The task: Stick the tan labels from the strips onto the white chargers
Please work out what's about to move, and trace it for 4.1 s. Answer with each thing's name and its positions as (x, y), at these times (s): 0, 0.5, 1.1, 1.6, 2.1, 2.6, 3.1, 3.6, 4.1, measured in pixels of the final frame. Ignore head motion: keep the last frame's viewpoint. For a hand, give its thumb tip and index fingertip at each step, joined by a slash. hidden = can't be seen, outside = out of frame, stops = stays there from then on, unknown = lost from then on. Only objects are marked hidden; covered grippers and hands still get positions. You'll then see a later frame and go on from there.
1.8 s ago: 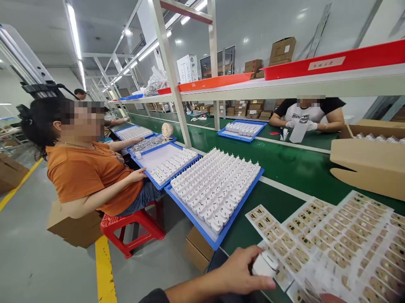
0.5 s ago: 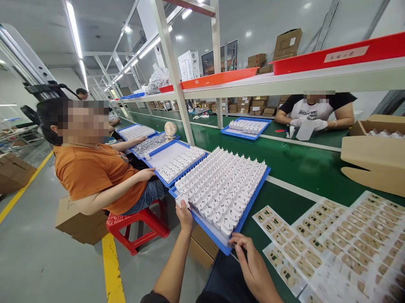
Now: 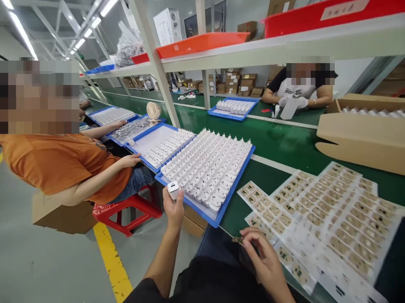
white charger: (173, 189) (273, 259) (280, 260) (278, 260) (278, 259) (277, 259) (277, 257) (276, 255) (275, 250)
tan label: (237, 240) (300, 280) (299, 272) (289, 267) (286, 264) (284, 262) (281, 260) (277, 257) (276, 251)
left hand: (181, 190)/(176, 187) (283, 276)/(282, 248) (276, 273)/(282, 250) (275, 272)/(285, 250) (274, 272)/(284, 249) (273, 271)/(283, 250) (273, 269)/(284, 251) (271, 265)/(284, 250) (272, 264)/(272, 241)
right hand: (246, 241)/(243, 243) (311, 279)/(313, 284) (310, 275)/(311, 276) (301, 267)/(300, 270) (298, 266)/(298, 267) (295, 264)/(296, 266) (288, 260)/(294, 264) (287, 256)/(290, 261) (281, 258)/(278, 241)

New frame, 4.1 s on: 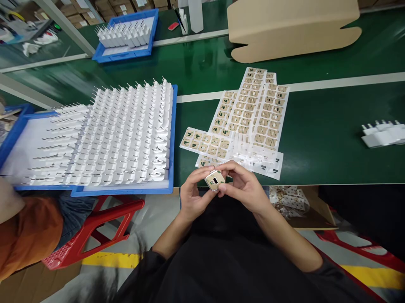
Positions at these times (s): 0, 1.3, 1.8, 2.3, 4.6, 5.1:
white charger: (215, 179) (229, 174) (226, 175) (222, 175) hidden (218, 151)
tan label: (215, 179) (233, 173) (228, 174) (223, 176) hidden hidden
left hand: (218, 188)/(210, 174) (235, 185)/(227, 172) unknown
right hand: (218, 184)/(215, 170) (224, 176)/(228, 165) unknown

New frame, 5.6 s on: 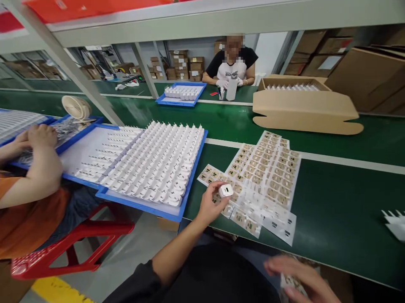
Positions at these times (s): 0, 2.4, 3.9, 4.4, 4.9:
white charger: hidden hidden hidden (174, 204) (209, 215)
tan label: hidden hidden (239, 207) (238, 207) (220, 246)
left hand: (228, 197)/(223, 184) (243, 251)/(249, 251) (205, 202)/(207, 191) (166, 204)/(175, 199) (207, 226)/(202, 204)
right hand: (272, 266)/(261, 246) (263, 196)/(259, 189) (245, 207)/(244, 207) (244, 209)/(243, 207) (230, 235)/(231, 239)

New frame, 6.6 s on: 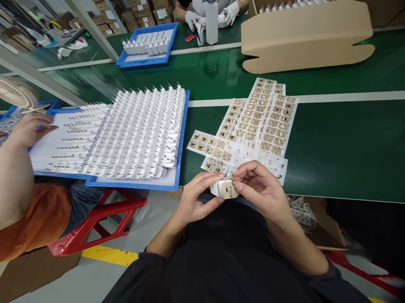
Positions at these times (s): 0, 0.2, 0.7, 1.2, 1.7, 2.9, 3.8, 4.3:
left hand: (224, 198)/(226, 178) (224, 198)/(226, 178) (224, 198)/(226, 178) (224, 198)/(226, 178) (224, 197)/(226, 178) (221, 193)/(224, 178) (227, 188)/(224, 186) (228, 189)/(222, 188)
right hand: (235, 181)/(237, 176) (234, 181)/(236, 177) (234, 181)/(236, 176) (234, 180)/(237, 175) (234, 180)/(237, 175) (227, 181)/(230, 171) (226, 181)/(225, 181) (230, 181)/(225, 181)

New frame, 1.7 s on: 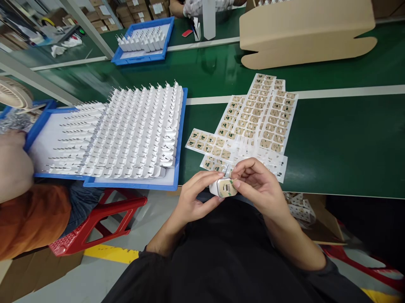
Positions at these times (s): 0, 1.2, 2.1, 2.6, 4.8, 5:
white charger: (222, 187) (220, 185) (225, 184) (226, 186) (241, 170) (250, 175)
left hand: (223, 196)/(225, 177) (220, 192)/(223, 177) (226, 187)/(222, 185) (227, 188)/(221, 188) (237, 178)/(236, 164) (243, 181)/(240, 160)
right hand: (233, 179)/(236, 174) (226, 180)/(229, 170) (225, 180)/(224, 180) (229, 180)/(224, 180) (334, 208)/(346, 207) (330, 204)/(341, 196)

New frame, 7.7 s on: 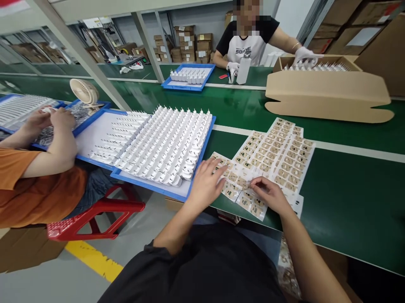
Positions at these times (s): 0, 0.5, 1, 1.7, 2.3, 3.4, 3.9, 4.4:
white charger: (176, 180) (186, 176) (226, 182) (246, 197) (245, 201) (246, 203) (245, 202) (243, 201)
tan label: (247, 184) (249, 184) (254, 188) (255, 204) (254, 203) (255, 203) (254, 203) (252, 201)
left hand: (222, 176)/(226, 166) (183, 179)/(191, 176) (228, 188)/(225, 174) (244, 206)/(245, 192) (245, 210)/(251, 193) (246, 210)/(252, 193) (245, 210)/(250, 193) (243, 210)/(248, 191)
right hand: (251, 184)/(250, 186) (253, 185)/(252, 187) (260, 186)/(259, 188) (262, 202)/(265, 203) (260, 202)/(264, 194) (261, 201)/(263, 194) (260, 201)/(263, 193) (256, 199)/(259, 192)

